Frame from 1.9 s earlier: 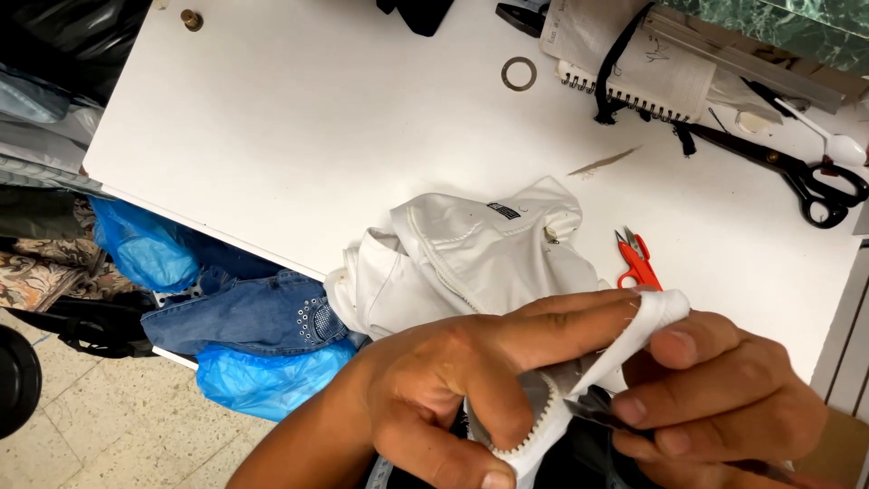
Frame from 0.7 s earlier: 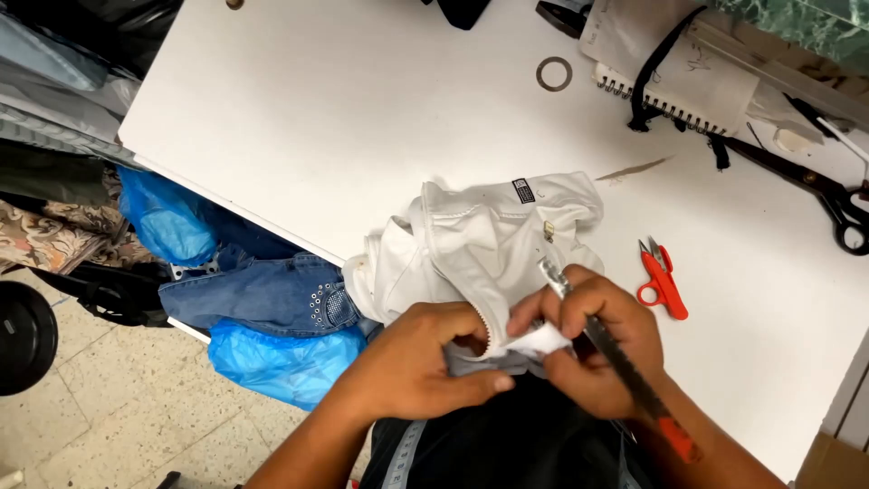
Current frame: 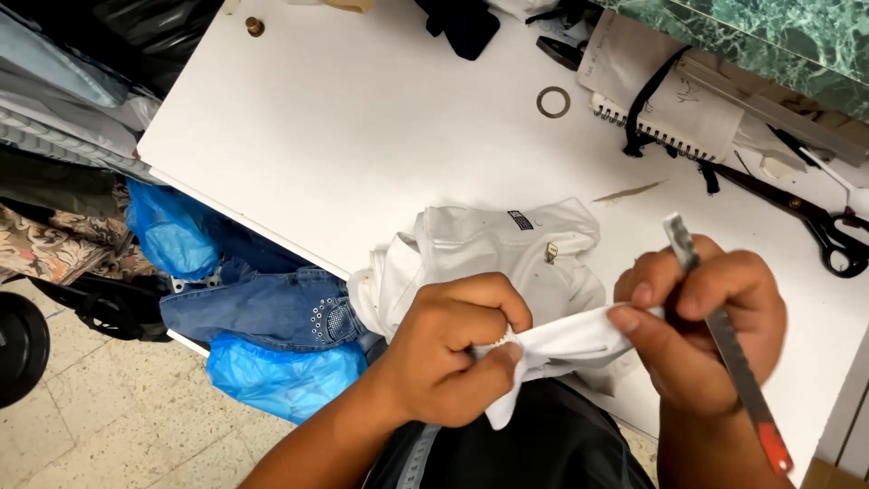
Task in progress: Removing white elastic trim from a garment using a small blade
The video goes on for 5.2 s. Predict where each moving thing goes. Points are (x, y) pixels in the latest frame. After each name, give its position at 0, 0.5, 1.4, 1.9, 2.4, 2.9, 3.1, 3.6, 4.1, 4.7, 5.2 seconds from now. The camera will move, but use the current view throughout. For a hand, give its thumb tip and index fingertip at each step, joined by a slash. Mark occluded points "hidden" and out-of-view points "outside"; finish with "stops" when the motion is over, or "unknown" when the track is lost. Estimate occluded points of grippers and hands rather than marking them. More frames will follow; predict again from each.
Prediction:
white zippered garment: (489, 265) (476, 243) (475, 254) (450, 255) (463, 264) (473, 266) (472, 266) (471, 266) (469, 269) stops
thin metal blade with red end: (729, 346) (718, 352) (699, 360) (686, 388) (650, 390) (663, 401) (671, 408) (637, 382) (636, 374) (650, 385) (642, 385)
left hand: (510, 347)/(482, 367) (541, 340)/(531, 364) (542, 333)/(521, 354) (557, 308)/(549, 345) (577, 342)/(567, 365) (586, 367)/(561, 386) (581, 367)/(569, 385) (571, 374)/(550, 388) (573, 387)/(547, 403) (559, 405)/(517, 400) (559, 402)/(528, 408)
right hand: (622, 315)/(686, 313) (633, 457)/(597, 424) (596, 319)/(640, 324) (684, 403)/(644, 380) (625, 391)/(656, 392) (645, 392)/(666, 392) (662, 397)/(689, 411) (652, 409)/(679, 424) (648, 396)/(675, 413) (674, 402)/(714, 428) (656, 398)/(687, 418)

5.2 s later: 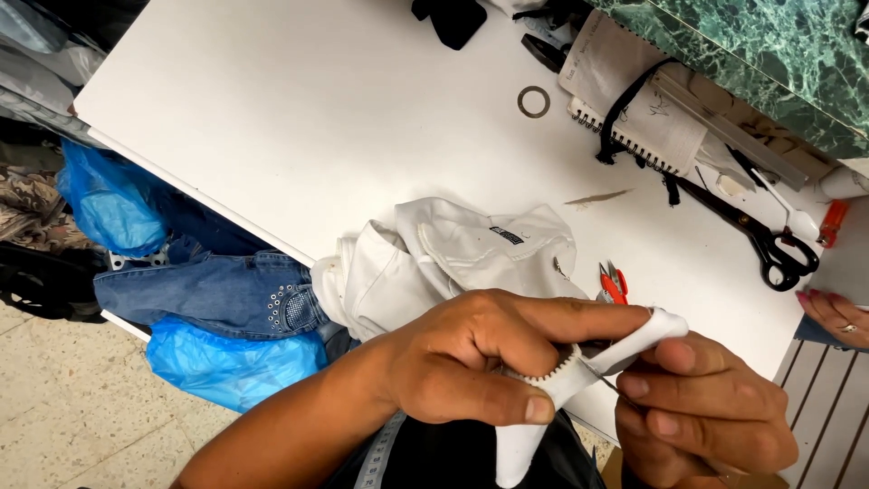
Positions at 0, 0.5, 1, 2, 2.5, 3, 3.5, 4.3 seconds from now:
thin metal blade with red end: (618, 391) (619, 399) (617, 403) (603, 398) (599, 401) (697, 396) (629, 365) (662, 340)
left hand: (547, 411)/(511, 414) (513, 426)/(553, 447) (513, 428)/(468, 411) (492, 436)/(454, 412) (491, 437)/(455, 420) (491, 431)/(479, 417) (457, 406)/(441, 411) (503, 380)/(486, 385)
right hand: (631, 405)/(659, 426) (630, 419)/(678, 444) (625, 408)/(646, 429) (628, 416)/(652, 435) (613, 403)/(650, 435) (734, 430)/(738, 437) (557, 349)/(603, 363) (574, 324)/(621, 331)

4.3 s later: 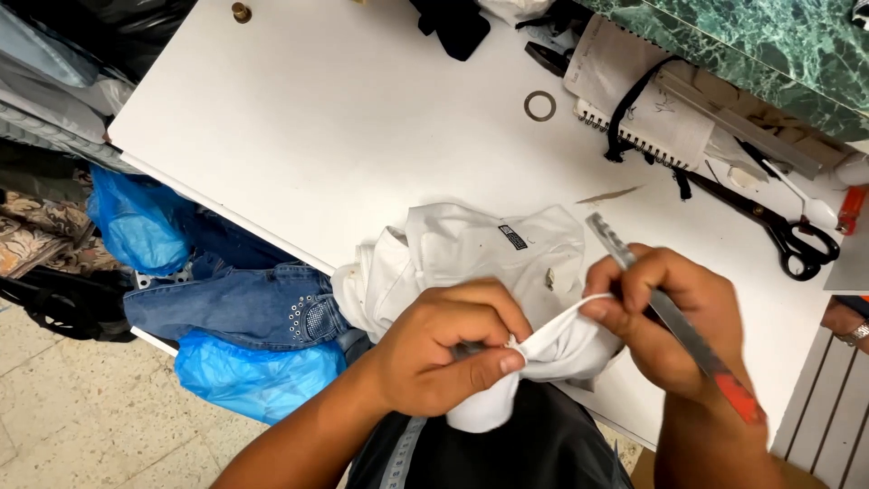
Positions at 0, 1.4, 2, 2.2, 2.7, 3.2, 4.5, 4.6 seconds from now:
white zippered garment: (475, 265) (464, 257) (468, 262) (468, 262) (467, 272) (491, 249) (473, 255) (470, 256)
thin metal blade with red end: (675, 321) (599, 354) (654, 413) (632, 393) (595, 387) (636, 362) (620, 384) (624, 391)
left hand: (521, 359)/(506, 367) (567, 350)/(533, 359) (570, 368)/(524, 365) (567, 369)/(528, 368) (544, 411)/(505, 403) (510, 346)/(500, 342) (542, 338)/(541, 355) (540, 343)/(545, 356)
right hand: (588, 311)/(635, 314) (606, 401)/(628, 399) (613, 392)/(638, 388) (606, 390)/(630, 388) (622, 411)/(638, 411) (541, 350)/(577, 350) (610, 400)/(589, 398) (605, 399)/(626, 401)

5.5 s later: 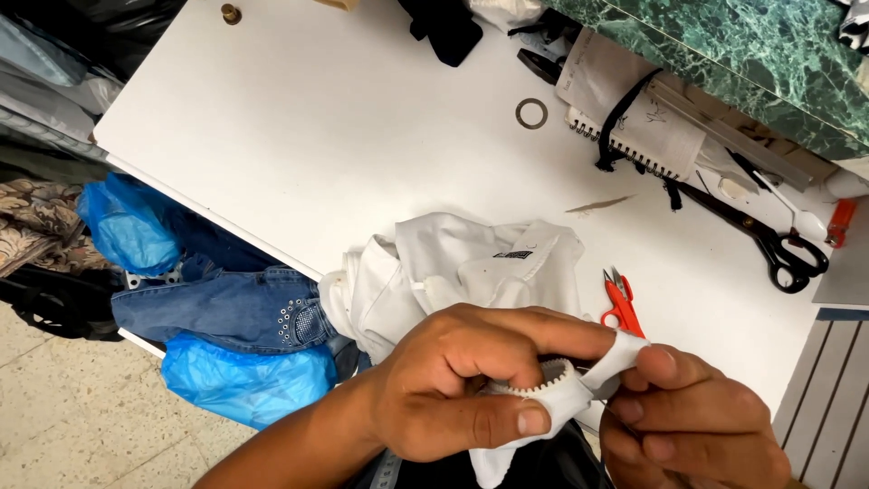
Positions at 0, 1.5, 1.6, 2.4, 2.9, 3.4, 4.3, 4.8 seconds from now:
thin metal blade with red end: (604, 402) (613, 438) (608, 439) (600, 440) (606, 443) (611, 443) (744, 382) (609, 366)
left hand: (541, 417)/(514, 413) (519, 468)/(515, 465) (520, 470)/(512, 460) (494, 464)/(492, 467) (484, 473)/(489, 484) (467, 472)/(477, 479) (468, 425)/(450, 419) (516, 404)/(481, 381)
right hand: (608, 443)/(648, 446) (611, 448)/(661, 461) (601, 455)/(650, 466) (607, 460)/(645, 465) (628, 470)/(663, 474) (619, 469)/(666, 474) (721, 361)/(642, 285) (527, 355)/(572, 360)

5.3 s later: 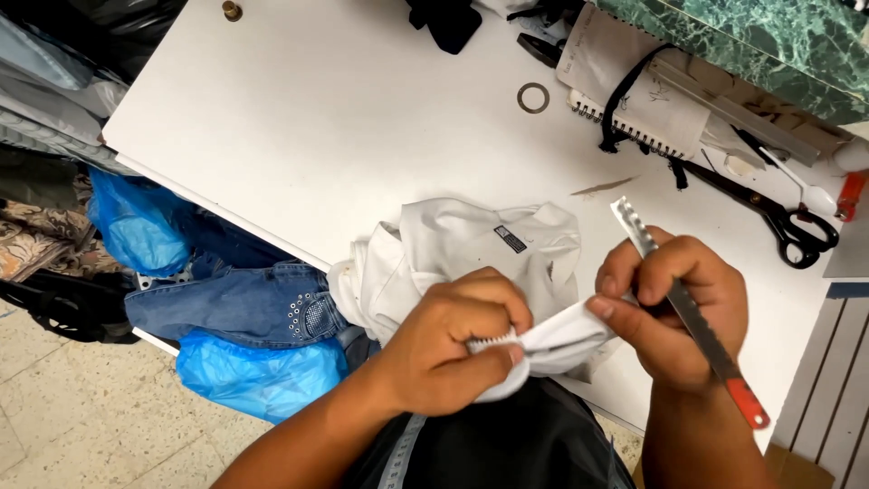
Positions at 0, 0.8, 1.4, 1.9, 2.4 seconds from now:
white zippered garment: (468, 258) (443, 254) (449, 252) (450, 252) (445, 246)
thin metal blade with red end: (690, 315) (646, 391) (659, 387) (661, 387) (637, 323)
left hand: (518, 352)/(498, 364) (566, 329)/(545, 346) (554, 345)/(531, 359) (536, 353)/(511, 359) (512, 312)/(501, 309)
right hand: (596, 306)/(647, 303) (623, 369)/(649, 370) (610, 352)/(640, 355) (608, 359)/(636, 356) (617, 291)/(551, 296)

